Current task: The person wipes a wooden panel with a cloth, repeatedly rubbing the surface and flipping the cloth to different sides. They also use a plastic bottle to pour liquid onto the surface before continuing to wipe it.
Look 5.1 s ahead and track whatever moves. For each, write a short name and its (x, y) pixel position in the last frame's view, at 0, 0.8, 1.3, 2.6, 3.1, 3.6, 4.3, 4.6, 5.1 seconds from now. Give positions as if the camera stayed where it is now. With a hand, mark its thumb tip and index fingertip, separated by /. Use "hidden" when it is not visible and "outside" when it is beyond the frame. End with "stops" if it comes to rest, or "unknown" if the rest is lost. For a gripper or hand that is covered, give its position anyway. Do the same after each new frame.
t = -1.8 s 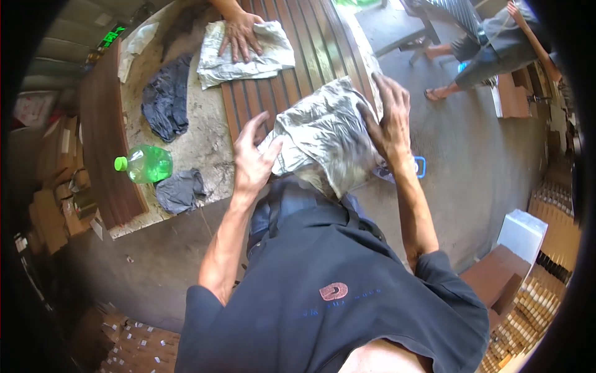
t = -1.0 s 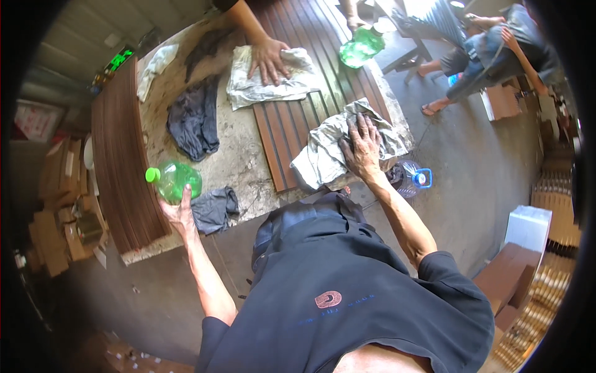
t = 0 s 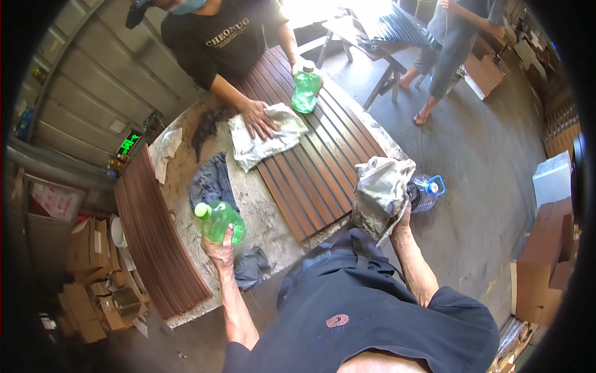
white stained cloth: (382, 194) (411, 198) (411, 198) (395, 193) (404, 187) (356, 175) (296, 162) (323, 201) (343, 174)
green plastic bottle with green cap: (222, 223) (306, 214) (294, 198) (289, 164) (279, 227) (246, 222) (198, 249) (197, 252) (198, 247)
left hand: (231, 224)/(217, 215) (302, 220)/(298, 201) (293, 199)/(282, 190) (292, 166)/(280, 160) (269, 234)/(272, 216) (245, 236)/(235, 218) (204, 250)/(191, 249) (209, 263)/(196, 262) (297, 216)/(279, 206)
right hand: (406, 189)/(391, 179) (433, 200)/(420, 187) (432, 198)/(419, 187) (418, 186)/(405, 177) (423, 182)/(412, 173) (357, 178)/(352, 172) (286, 185)/(277, 166) (316, 214)/(303, 200) (333, 191)/(323, 168)

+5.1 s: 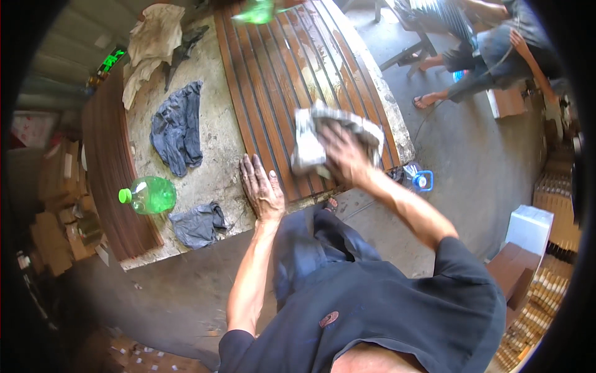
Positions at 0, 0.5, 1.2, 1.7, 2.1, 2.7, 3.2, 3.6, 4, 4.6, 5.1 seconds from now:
white stained cloth: (335, 140) (366, 138) (283, 84) (269, 73) (273, 118) (338, 157) (381, 152) (339, 148) (294, 178) (297, 183) (288, 155)
left hand: (269, 174)/(251, 157) (266, 175)/(252, 158) (258, 174)/(241, 162) (249, 174)/(232, 161) (240, 179)/(229, 164) (258, 175)/(246, 159) (259, 172)/(250, 157) (245, 177)/(242, 162) (230, 179)/(229, 165) (236, 177)/(235, 161) (238, 182)/(235, 167)
right hand: (318, 155)/(315, 127) (349, 145)/(354, 121) (265, 117)/(257, 92) (250, 104)/(244, 81) (274, 141)/(263, 131) (324, 174)/(322, 149) (369, 160)/(371, 140) (326, 169)/(313, 153) (296, 200)/(276, 187) (301, 194)/(276, 189) (284, 171)/(264, 159)

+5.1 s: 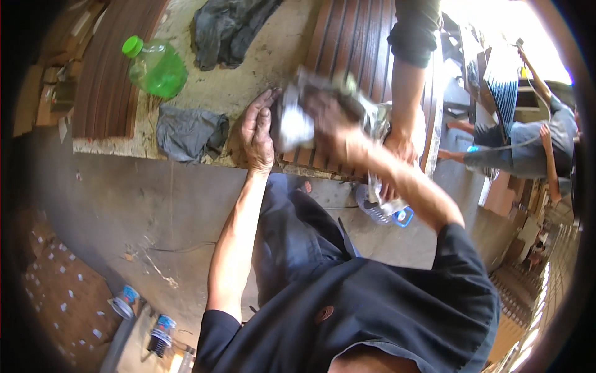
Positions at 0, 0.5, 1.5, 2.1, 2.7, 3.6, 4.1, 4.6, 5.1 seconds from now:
white stained cloth: (331, 114) (320, 196) (304, 186) (302, 194) (344, 133) (425, 176) (313, 168) (352, 131) (399, 176)
left hand: (266, 108)/(269, 92) (276, 101)/(277, 83) (328, 87)/(346, 75) (333, 85)/(350, 74) (323, 88)/(341, 74) (317, 80)/(335, 69) (320, 81)/(339, 70) (321, 87)/(339, 74) (324, 82)/(343, 74)
right hand: (315, 127)/(305, 102) (323, 209)/(317, 197) (284, 184)/(294, 171) (287, 198)/(299, 187) (315, 132)/(329, 119) (427, 169)/(433, 167) (304, 173)/(314, 169) (336, 124)/(354, 109) (391, 174)/(402, 167)

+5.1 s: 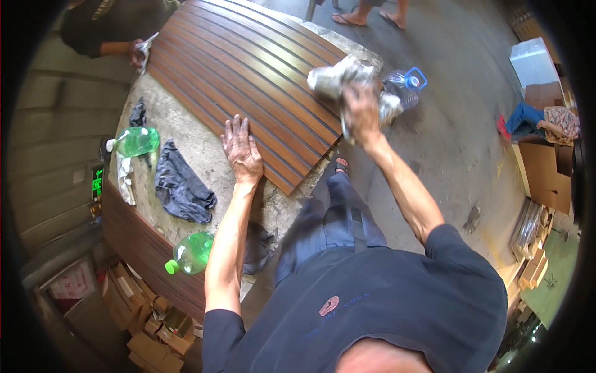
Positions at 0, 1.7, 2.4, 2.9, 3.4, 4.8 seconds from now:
white stained cloth: (352, 91) (247, 151) (379, 190) (368, 163) (397, 166) (234, 234)
small gray rag: (257, 247) (257, 247) (257, 247) hidden hidden (234, 299)
left hand: (248, 137)/(244, 119) (298, 185)/(284, 173) (293, 177)/(285, 158) (263, 175)/(249, 165) (250, 178)/(243, 168) (213, 290)/(220, 267)
right hand: (348, 98)/(344, 86) (247, 161)/(233, 155) (405, 191)/(381, 175) (375, 161)/(368, 161) (409, 158)/(397, 157) (248, 228)/(239, 200)

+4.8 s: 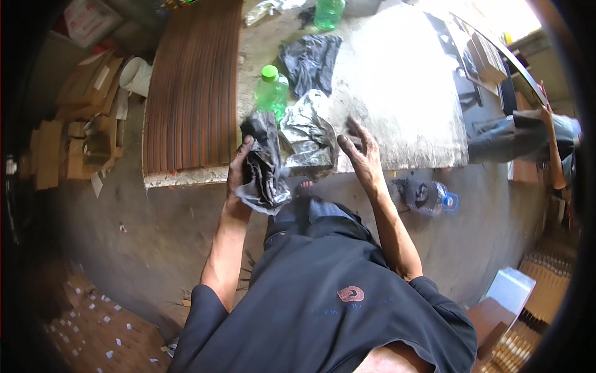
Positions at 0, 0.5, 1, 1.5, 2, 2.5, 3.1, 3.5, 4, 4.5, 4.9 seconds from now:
small gray rag: (264, 163) (364, 159) (440, 195) (479, 221) (469, 235) (465, 232) (487, 160) (433, 133) (414, 56) (428, 96) (398, 46)
left hand: (246, 137)/(270, 133) (368, 150)/(374, 136) (407, 160)/(413, 158) (451, 200)/(450, 190) (442, 223)/(443, 206) (452, 233)/(458, 212) (413, 165)/(415, 147) (407, 178)/(407, 161) (408, 173)/(413, 150) (401, 138)/(390, 121) (412, 138)/(399, 120)
right hand: (342, 138)/(349, 119) (368, 175)/(374, 154) (436, 198)/(439, 180) (452, 225)/(448, 209) (458, 233)/(446, 219) (450, 222)/(441, 207) (454, 167)/(463, 141) (418, 159)/(419, 136) (389, 63)/(389, 48) (412, 125)/(408, 109) (383, 53)/(380, 38)

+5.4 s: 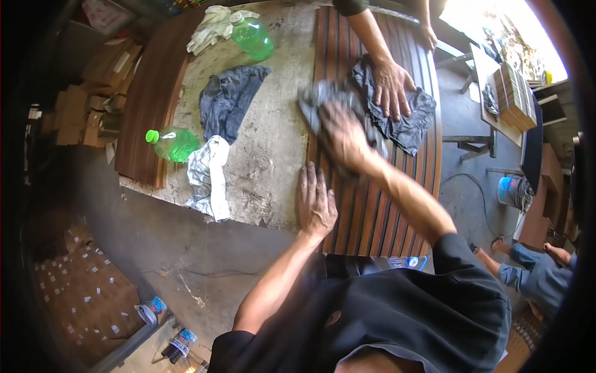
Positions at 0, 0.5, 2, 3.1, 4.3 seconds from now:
small gray rag: (337, 119) (342, 86) (364, 214) (407, 208) (373, 213)
left hand: (331, 190)/(319, 170) (329, 192)/(324, 172) (317, 201)/(309, 179) (309, 198)/(300, 178) (306, 219)/(295, 200)
right hand: (325, 138)/(322, 114) (330, 81)/(332, 61) (347, 236)/(356, 214) (397, 205)/(413, 190) (361, 228)/(358, 210)

